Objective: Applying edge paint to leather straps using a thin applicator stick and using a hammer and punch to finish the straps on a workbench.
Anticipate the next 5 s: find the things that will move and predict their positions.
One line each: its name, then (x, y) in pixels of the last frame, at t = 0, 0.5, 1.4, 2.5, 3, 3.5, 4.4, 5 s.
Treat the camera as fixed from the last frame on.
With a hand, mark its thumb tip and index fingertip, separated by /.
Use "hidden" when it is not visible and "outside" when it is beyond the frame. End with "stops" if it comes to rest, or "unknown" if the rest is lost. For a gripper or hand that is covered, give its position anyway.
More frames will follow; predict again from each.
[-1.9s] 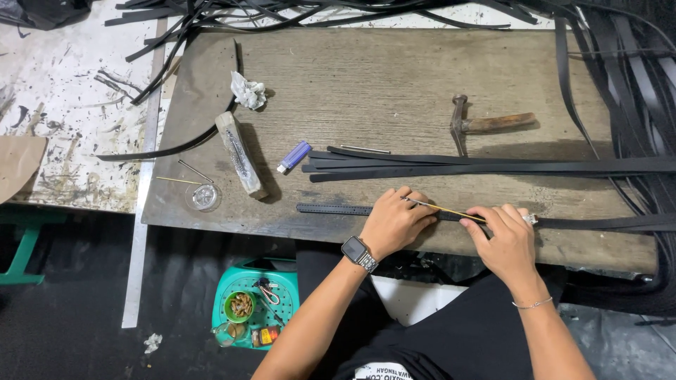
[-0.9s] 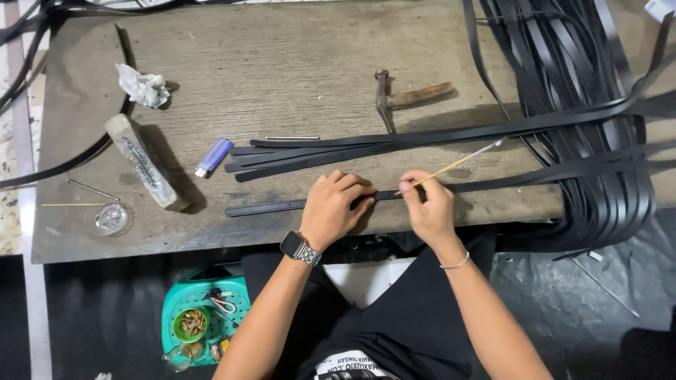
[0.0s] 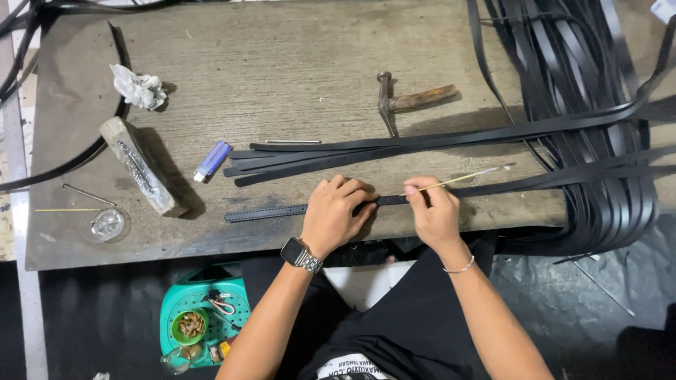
thin yellow applicator stick: (454, 180) (426, 191) (417, 153) (385, 178) (383, 180) (295, 135) (289, 142) (289, 142)
black leather strap with marked end: (481, 190) (481, 191) (485, 181) (487, 173) (492, 170) (483, 180) stops
plain black leather strap: hidden hidden (487, 190) (493, 194) (483, 195) (483, 195) (480, 207) (470, 141)
left hand: (374, 205)/(373, 199) (376, 206)/(376, 201) (307, 225)/(312, 216) (290, 221)/(295, 210) (288, 225)/(293, 213) (284, 225)/(287, 211) (280, 196)/(282, 199) (261, 168)/(259, 162)
right hand: (409, 187)/(406, 186) (400, 192)/(396, 192) (423, 193)/(431, 211) (428, 192)/(429, 185) (421, 187)/(424, 186) (333, 133)/(337, 130) (485, 213)/(491, 209) (615, 88)/(623, 93)

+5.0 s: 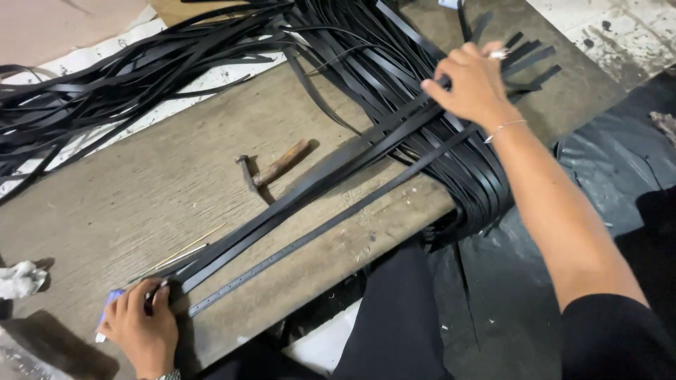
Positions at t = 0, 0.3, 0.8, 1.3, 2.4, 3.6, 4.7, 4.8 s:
black leather strap with marked end: (393, 184) (393, 184) (393, 184) (393, 184) (393, 184) (393, 184) (362, 208) (362, 211)
plain black leather strap: (354, 166) (356, 163) (371, 166) (364, 168) (349, 169) stops
left hand: (162, 289)/(157, 285) (132, 292)/(149, 285) (380, 150)/(380, 144) (382, 148)/(382, 134) (191, 320)/(186, 311) (206, 310)/(198, 309) (197, 331)/(200, 325) (194, 328)/(199, 320)
right hand: (422, 83)/(435, 80) (436, 78)/(454, 83) (453, 67)/(467, 81) (489, 38)/(488, 37) (305, 270)/(306, 244) (298, 287)/(298, 253) (407, 180)/(402, 186) (411, 174)/(401, 169)

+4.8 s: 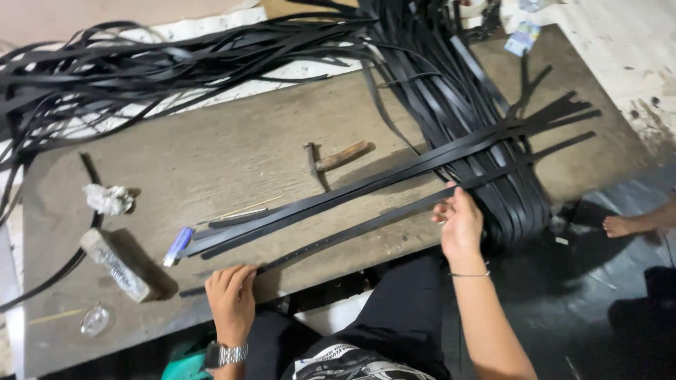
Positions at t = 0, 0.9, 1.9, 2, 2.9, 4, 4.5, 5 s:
black leather strap with marked end: (401, 212) (391, 136) (376, 155) stops
plain black leather strap: (391, 177) (391, 177) (401, 175) (401, 176) (349, 100) (339, 97) stops
slim metal punch: (246, 214) (246, 214) (246, 214) (246, 214) (246, 214) hidden (255, 196) (269, 230)
left hand: (251, 272)/(256, 267) (242, 188)/(246, 190) (261, 232)/(259, 224) (273, 237)/(270, 229) (307, 240)/(308, 242) (256, 211)/(254, 208) (256, 198)/(254, 197) (272, 237)/(266, 224)
right hand: (458, 190)/(449, 184) (535, 65)/(544, 65) (344, 250)/(348, 234) (339, 246)/(340, 233) (293, 150)/(295, 134) (304, 256)/(298, 232) stops

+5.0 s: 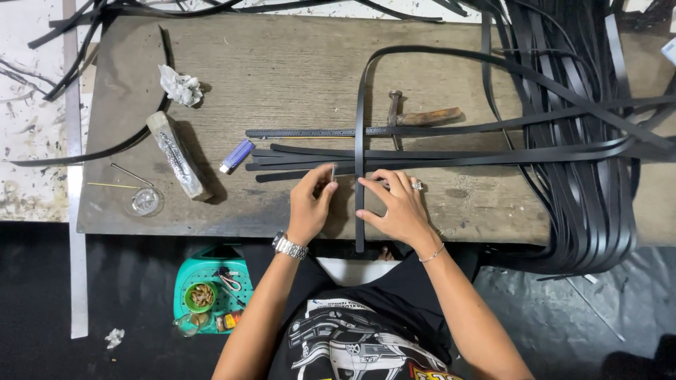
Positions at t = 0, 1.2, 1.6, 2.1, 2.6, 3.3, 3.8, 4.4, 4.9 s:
slim metal punch: (334, 173) (319, 176) (325, 176) (343, 172) (348, 173) (352, 177) (348, 173) (351, 176) (361, 187)
left hand: (333, 181)/(332, 166) (321, 180)/(319, 165) (324, 178)/(327, 166) (342, 173)/(348, 162) (348, 173)/(354, 164) (352, 176)/(357, 168) (346, 173)/(353, 164) (351, 175)/(357, 167) (360, 188)/(366, 187)
right hand: (358, 213)/(360, 182) (353, 216)/(360, 183) (353, 215)/(358, 181) (350, 217)/(363, 187) (352, 217)/(362, 185) (353, 217)/(363, 184) (352, 218)/(363, 184) (353, 216)/(364, 185) (419, 132)/(413, 118)

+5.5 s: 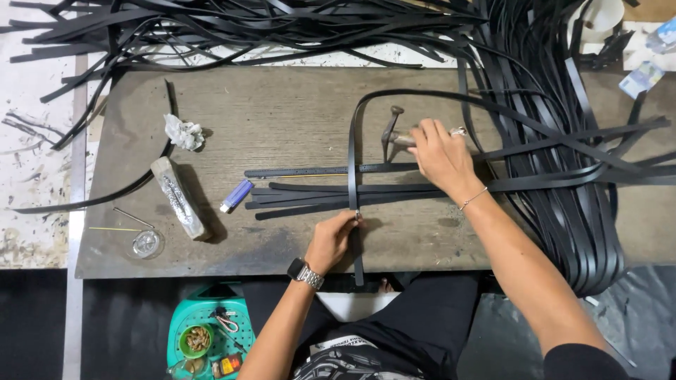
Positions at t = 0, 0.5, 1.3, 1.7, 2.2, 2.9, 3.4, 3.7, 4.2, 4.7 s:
plain black leather strap: (423, 92) (423, 92) (423, 92) (423, 92) (408, 97) (410, 99) stops
wooden-handled hammer: (412, 140) (394, 206) (409, 212) (434, 202) (434, 202) (434, 202) (438, 199) (388, 225) (399, 218) (418, 192)
slim metal punch: (358, 217) (357, 216) (359, 222) (356, 222) (338, 208) (346, 214) (355, 216) stops
left hand: (356, 221)/(362, 218) (355, 219)/(361, 214) (355, 223)/(363, 218) (354, 221)/(361, 216) (337, 208)/(345, 207) (347, 212)/(353, 212) (355, 219)/(361, 216) stops
right hand: (412, 152)/(416, 136) (395, 221)/(402, 209) (404, 229)/(415, 213) (390, 221)/(395, 201) (350, 251)/(354, 221) (351, 251)/(358, 226) (433, 207)/(444, 195) (386, 239)/(394, 223) (396, 234)/(404, 216) (353, 241)/(363, 222)

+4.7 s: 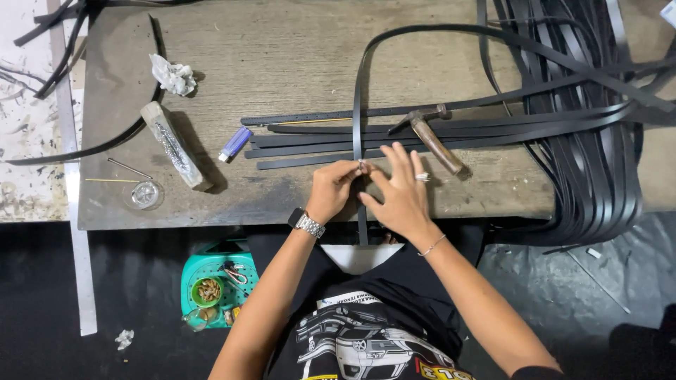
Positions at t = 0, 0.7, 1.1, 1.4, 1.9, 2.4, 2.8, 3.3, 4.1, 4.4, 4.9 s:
wooden-handled hammer: (431, 139) (431, 139) (431, 139) (431, 139) (431, 139) (431, 139) (429, 134) (391, 179) (427, 134) stops
slim metal punch: (362, 167) (352, 162) (354, 164) (353, 161) (352, 159) (361, 165) (365, 169) (365, 167) (366, 169) (357, 159) (349, 159)
left hand: (360, 169)/(366, 166) (353, 162)/(359, 160) (355, 165)/(363, 165) (353, 161)/(360, 157) (352, 160)/(359, 156) (357, 167)/(366, 158) (358, 172)/(368, 164) (359, 174)/(370, 167) (361, 170)/(369, 165) (358, 163)/(361, 158) (352, 158)/(358, 155)
right hand: (361, 192)/(371, 173) (355, 204)/(365, 176) (355, 204)/(366, 177) (356, 204)/(365, 176) (355, 204)/(365, 174) (357, 202)/(370, 177) (429, 152)/(444, 140) (399, 199)/(397, 194) (421, 155)/(433, 135) (363, 189)/(369, 168) (359, 198)/(366, 175)

